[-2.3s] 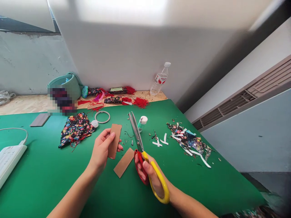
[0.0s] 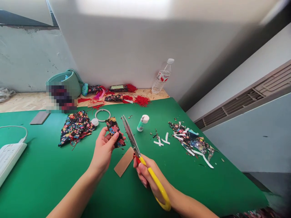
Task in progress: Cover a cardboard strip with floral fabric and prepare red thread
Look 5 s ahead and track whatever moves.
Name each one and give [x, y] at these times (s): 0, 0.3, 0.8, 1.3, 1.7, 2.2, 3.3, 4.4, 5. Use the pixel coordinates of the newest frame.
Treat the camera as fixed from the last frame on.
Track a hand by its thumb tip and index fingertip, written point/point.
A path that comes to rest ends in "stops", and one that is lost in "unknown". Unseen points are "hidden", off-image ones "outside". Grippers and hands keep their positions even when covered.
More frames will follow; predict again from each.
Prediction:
cardboard strip with floral fabric on one side: [115, 132] [116, 132] [112, 131] [115, 123] [115, 125] [114, 125] [123, 134] [125, 135] [114, 136]
left hand: [121, 132]/[115, 129] [121, 131]/[114, 128] [118, 129]/[112, 129] [117, 131]/[110, 124] [119, 132]/[111, 127] [118, 132]/[109, 127] [128, 140]/[115, 124] [129, 141]/[119, 124] [113, 136]/[121, 122]
right hand: [137, 161]/[135, 168] [138, 163]/[135, 167] [138, 161]/[135, 166] [145, 174]/[133, 169] [144, 165]/[133, 176] [146, 167]/[135, 178] [140, 183]/[138, 177] [136, 158]/[140, 166] [131, 159]/[142, 163]

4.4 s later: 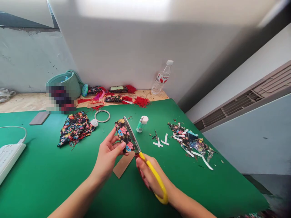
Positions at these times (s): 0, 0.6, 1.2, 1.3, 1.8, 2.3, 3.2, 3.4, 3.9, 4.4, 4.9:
scissors with red and yellow handles: [140, 154] [138, 155] [135, 155] [136, 153] [136, 153] [136, 157] [135, 162] [136, 163] [136, 164] [140, 151] [137, 155]
cardboard strip with floral fabric on one side: [124, 136] [113, 137] [112, 137] [112, 137] [110, 133] [111, 126] [107, 125] stops
left hand: [127, 142]/[118, 125] [112, 136]/[120, 123] [109, 130]/[122, 125] [109, 129]/[121, 125] [113, 134]/[114, 128] [116, 132]/[110, 127] [113, 129]/[109, 129] [114, 129]/[109, 130] [113, 130]/[110, 130] [110, 133]/[112, 121] [106, 136]/[114, 119]
right hand: [134, 159]/[139, 168] [130, 160]/[141, 164] [129, 161]/[140, 164] [129, 160]/[140, 163] [133, 158]/[138, 165] [142, 166]/[134, 171] [149, 166]/[136, 182] [147, 180]/[138, 185] [138, 189]/[142, 183] [140, 154]/[141, 169] [135, 158]/[140, 170]

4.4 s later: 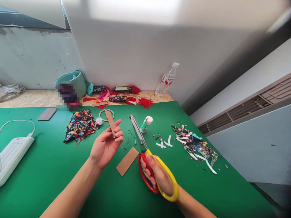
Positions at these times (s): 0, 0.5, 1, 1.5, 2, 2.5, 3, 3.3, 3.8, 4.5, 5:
scissors with red and yellow handles: [145, 150] [142, 153] [136, 150] [134, 151] [133, 156] stops
cardboard strip with floral fabric on one side: [110, 124] [113, 124] [112, 125] [113, 126] [115, 128] [115, 128] [115, 128] [116, 128] [119, 128] [124, 133] [123, 132]
left hand: [116, 131]/[118, 120] [113, 134]/[120, 118] [109, 125]/[124, 120] [110, 125]/[124, 120] [112, 126]/[126, 123] [112, 125]/[126, 123] [113, 126]/[127, 124] [114, 126]/[127, 124] [115, 128]/[125, 121] [123, 131]/[130, 129] [126, 132]/[125, 130]
right hand: [145, 153]/[144, 168] [139, 156]/[144, 169] [136, 159]/[141, 156] [140, 150]/[143, 147] [146, 122]/[147, 118] [148, 120]/[146, 118] [145, 124]/[142, 124] [139, 129]/[137, 129] [132, 141]/[131, 138] [135, 147]/[129, 147] [131, 148]/[131, 145]

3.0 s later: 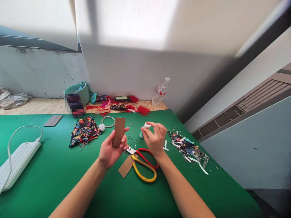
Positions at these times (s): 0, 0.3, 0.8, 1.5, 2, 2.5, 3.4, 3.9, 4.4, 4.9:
cardboard strip with floral fabric on one side: [119, 132] [120, 132] [121, 132] [126, 136] [125, 135] [123, 135] [125, 138] [122, 138] stops
green and white glue stick: [144, 130] [144, 130] [144, 130] [144, 130] [144, 130] [144, 130] [144, 130] [144, 130] [137, 120] [127, 117]
left hand: [116, 130]/[128, 128] [117, 130]/[129, 129] [118, 132]/[126, 127] [125, 134]/[131, 133] [128, 135]/[127, 134] [128, 135]/[122, 135] [124, 132]/[123, 136] [121, 132]/[120, 134] [121, 132]/[120, 133] [119, 131]/[117, 133]
right hand: [143, 129]/[141, 129] [138, 134]/[137, 134] [133, 143]/[132, 141] [136, 149]/[131, 148] [133, 149]/[133, 147] [140, 141]/[136, 151] [128, 146]/[130, 150] [145, 132]/[156, 125] [134, 123]/[135, 120] [124, 122]/[131, 112]

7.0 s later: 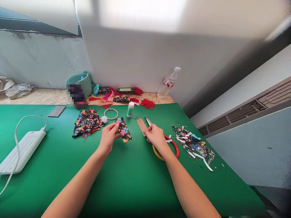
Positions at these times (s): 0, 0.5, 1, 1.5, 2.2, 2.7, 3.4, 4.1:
cardboard strip with floral fabric on one side: [124, 130] [129, 140] [132, 145] [130, 139] [129, 143] [129, 143] [130, 138] [133, 142]
left hand: [121, 123]/[121, 125] [131, 132]/[128, 133] [134, 139]/[133, 133] [135, 139]/[135, 137] [129, 144]/[130, 136] [126, 151]/[132, 137] [124, 140]/[124, 137] [130, 151]/[126, 147]
right hand: [143, 131]/[145, 131] [129, 132]/[132, 131] [132, 132]/[130, 134] [131, 131]/[131, 129] [132, 136]/[131, 129] [132, 142]/[131, 133] [139, 141]/[133, 137] [137, 137]/[129, 137]

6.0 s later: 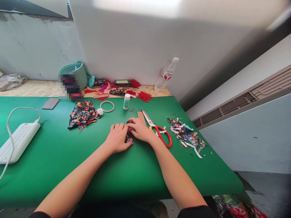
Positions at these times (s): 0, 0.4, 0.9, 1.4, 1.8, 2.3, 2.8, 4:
cardboard strip with floral fabric on one side: [129, 135] [131, 134] [130, 132] [129, 129] [132, 133] [132, 133] [132, 137] [132, 137]
small piece of black floral fabric: hidden hidden hidden [84, 112] [85, 109] [118, 121] [126, 126] [125, 129]
left hand: [131, 143]/[128, 131] [123, 130]/[124, 130] [123, 126]/[125, 125] [92, 114]/[87, 112] [82, 106]/[83, 105] [118, 115]/[118, 116] [122, 117]/[123, 121] [119, 117]/[118, 119]
right hand: [131, 128]/[125, 127] [133, 135]/[135, 132] [127, 132]/[133, 130] [129, 131]/[132, 127] [133, 128]/[130, 121] [129, 123]/[127, 122] [128, 122]/[129, 121] [129, 121]/[130, 120]

